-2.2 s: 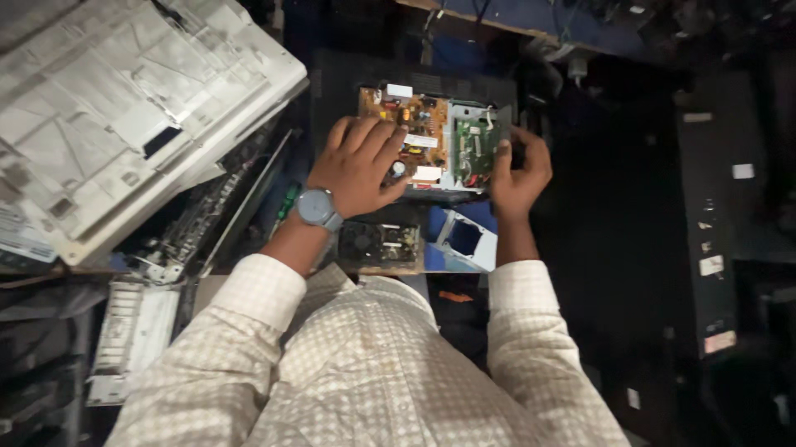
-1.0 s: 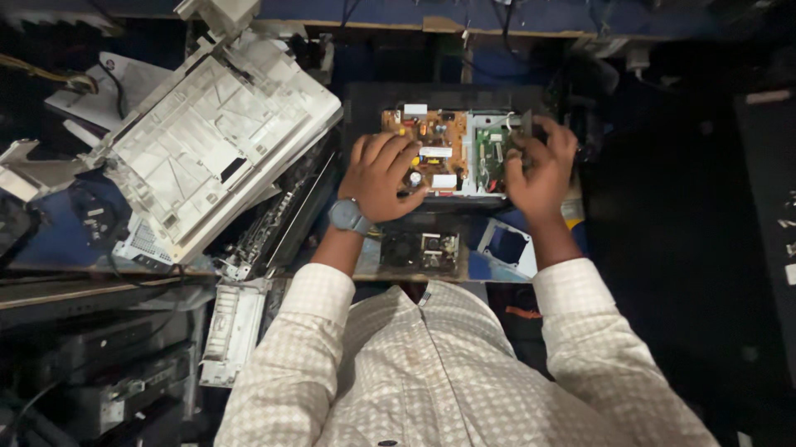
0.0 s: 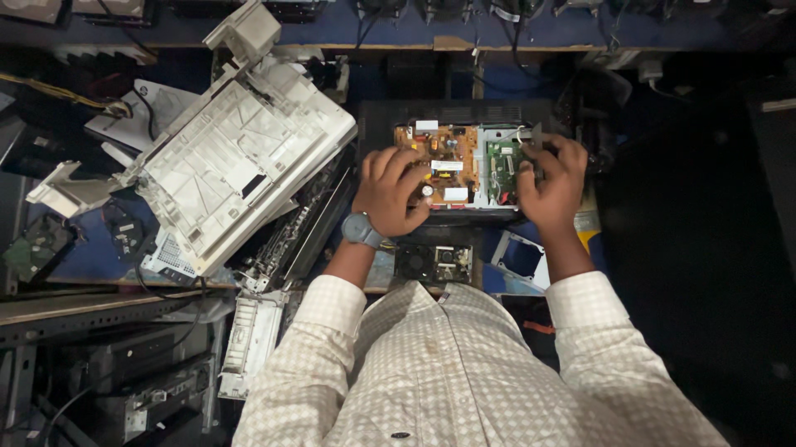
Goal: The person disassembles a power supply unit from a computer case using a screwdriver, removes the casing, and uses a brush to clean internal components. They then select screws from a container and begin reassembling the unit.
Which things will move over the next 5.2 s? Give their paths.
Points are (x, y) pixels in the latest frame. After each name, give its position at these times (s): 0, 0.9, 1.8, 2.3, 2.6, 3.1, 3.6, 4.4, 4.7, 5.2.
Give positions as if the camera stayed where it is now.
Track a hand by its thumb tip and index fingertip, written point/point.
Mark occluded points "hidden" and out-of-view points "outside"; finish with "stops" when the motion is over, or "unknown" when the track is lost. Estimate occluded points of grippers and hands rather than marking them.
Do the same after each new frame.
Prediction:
white sticker label: (446, 165) (448, 170) (449, 172) (448, 172) (447, 174) (423, 175) (420, 172) (444, 169) stops
left hand: (426, 200)/(426, 169) (438, 175)/(434, 170) (435, 175)/(432, 172) (438, 180)/(434, 176) (438, 184)/(435, 180) (419, 175)/(412, 173) (414, 173)/(404, 161) (438, 171)/(434, 164) (436, 170)/(430, 159) (435, 185)/(431, 164)

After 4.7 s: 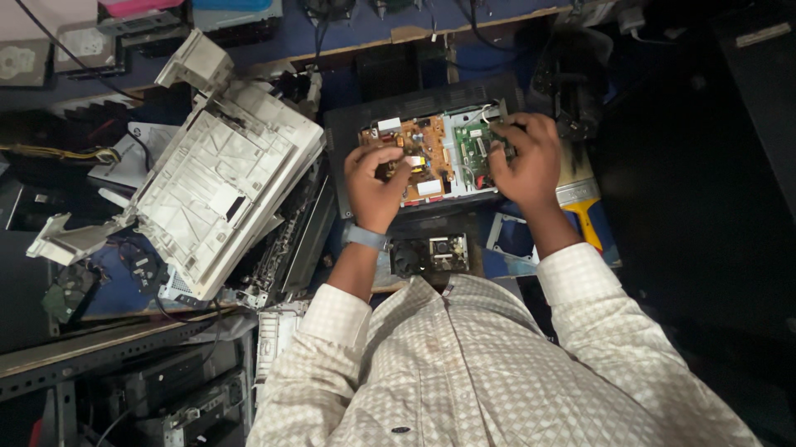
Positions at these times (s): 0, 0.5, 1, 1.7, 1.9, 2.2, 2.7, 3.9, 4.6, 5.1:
left hand: (406, 162)/(398, 153) (406, 178)/(397, 158) (399, 163)/(395, 158) (403, 164)/(397, 154) (402, 163)/(396, 153) (399, 168)/(396, 153) (384, 164)/(384, 151) (392, 174)/(391, 157) (362, 167)/(356, 150) (360, 159)/(358, 150)
right hand: (498, 145)/(495, 126) (499, 144)/(496, 125) (456, 163)/(463, 143) (425, 158)/(432, 164) (424, 158)/(430, 160) (427, 161)/(432, 162) (402, 161)/(424, 157) (448, 143)/(443, 137) (540, 130)/(540, 130) (541, 129)/(540, 132)

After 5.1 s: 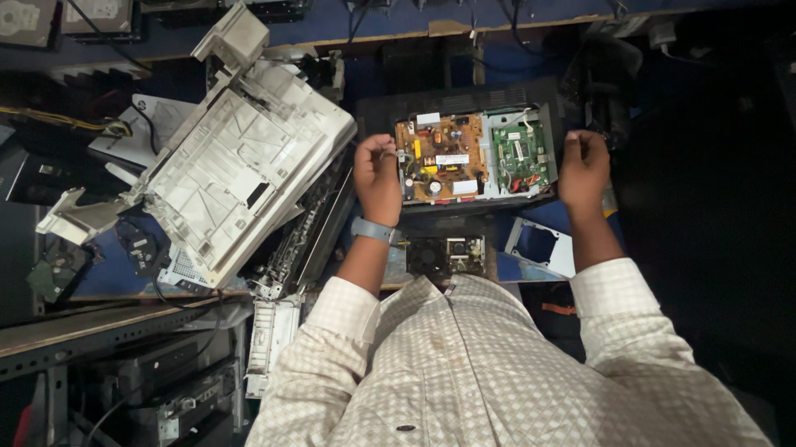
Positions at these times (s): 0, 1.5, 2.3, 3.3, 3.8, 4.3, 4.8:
clear plastic tub of screws: hidden hidden hidden (606, 80) (605, 79) (606, 77) (636, 89)
black plastic printer part: (606, 97) (606, 97) (614, 109) (598, 180) (587, 206) stops
left hand: (390, 150)/(388, 141) (388, 152)/(387, 144) (390, 151)/(391, 145) (391, 156)/(393, 149) (391, 163)/(392, 157) (393, 157)/(397, 152) (391, 155)/(392, 149)
right hand: (573, 135)/(570, 138) (575, 135)/(572, 134) (626, 143)/(613, 141) (609, 209)/(634, 200) (589, 123)/(595, 114) (604, 113)/(607, 118) (649, 141)/(647, 132)

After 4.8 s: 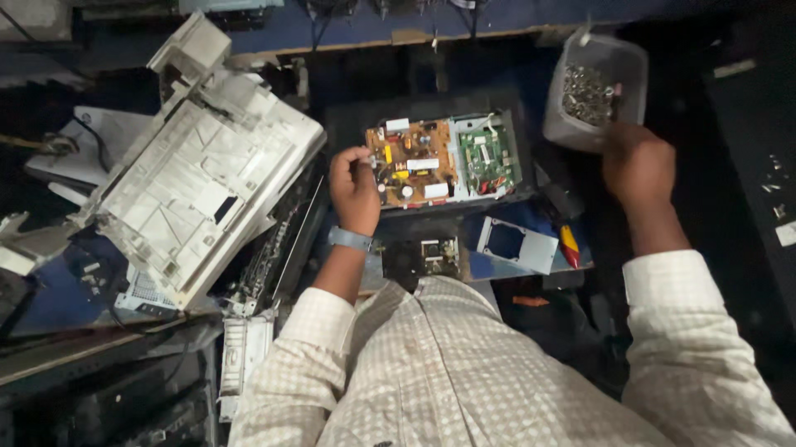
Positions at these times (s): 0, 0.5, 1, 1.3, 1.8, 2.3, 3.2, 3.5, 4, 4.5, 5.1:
clear plastic tub of screws: (596, 93) (501, 182) (346, 280) (343, 281) (350, 271) (353, 266) (351, 267) (351, 268) (352, 269) (299, 265) (174, 212)
left hand: (364, 162)/(365, 155) (382, 207)/(360, 181) (303, 282)/(307, 223) (295, 285)/(303, 228) (314, 276)/(311, 221) (326, 272)/(311, 218) (321, 274)/(309, 219) (320, 275)/(307, 220) (317, 275)/(308, 223) (246, 277)/(239, 237) (153, 245)/(138, 251)
right hand: (609, 142)/(608, 133) (534, 256)/(530, 252) (415, 345)/(407, 336) (423, 319)/(422, 303) (380, 300)/(373, 284) (369, 283)/(367, 274) (401, 286)/(401, 281) (403, 290)/(403, 283) (427, 294)/(434, 290) (434, 281)/(431, 272) (410, 290)/(406, 280)

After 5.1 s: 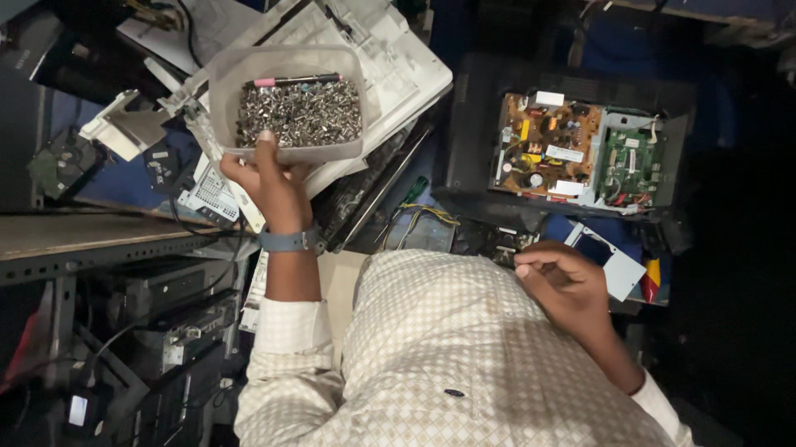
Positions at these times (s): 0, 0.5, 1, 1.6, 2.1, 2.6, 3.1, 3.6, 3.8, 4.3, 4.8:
clear plastic tub of screws: (290, 107) (309, 104) (304, 91) stops
left hand: (263, 137)/(240, 137) (289, 156)/(221, 144) (515, 270)/(520, 252) (501, 274)/(502, 265) (474, 260)/(475, 246) (467, 242)/(468, 234) (410, 225)/(411, 223) (400, 228)/(394, 211) (391, 234)/(385, 214) (392, 237)/(394, 211) (398, 235)/(395, 219)
right hand: (520, 271)/(520, 260) (512, 269)/(510, 257) (518, 267)/(536, 254) (515, 284)/(522, 271) (595, 276)/(591, 273) (522, 294)/(523, 288) (511, 295)/(512, 295) (520, 293)/(519, 291) (521, 299)/(523, 293) (519, 289)/(518, 292) (517, 290)/(515, 284)

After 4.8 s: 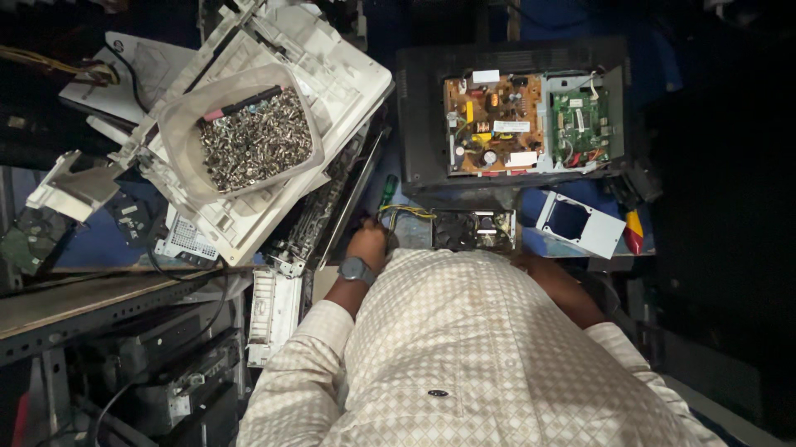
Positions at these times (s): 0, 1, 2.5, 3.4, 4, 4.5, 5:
green-handled screwdriver: (386, 199) (383, 216) (519, 239) (507, 237) (515, 227) (552, 203) (585, 149)
left hand: (386, 250)/(380, 235) (387, 242)/(383, 239) (420, 217)/(424, 211) (422, 216)/(425, 209) (431, 207)/(437, 198) (453, 183)/(459, 169) (494, 169)/(479, 126)
right hand: (511, 278)/(508, 273) (509, 265)/(504, 253) (550, 256)/(549, 237) (539, 248)/(533, 236) (552, 241)/(554, 229) (581, 229)/(595, 205) (602, 169)/(624, 151)

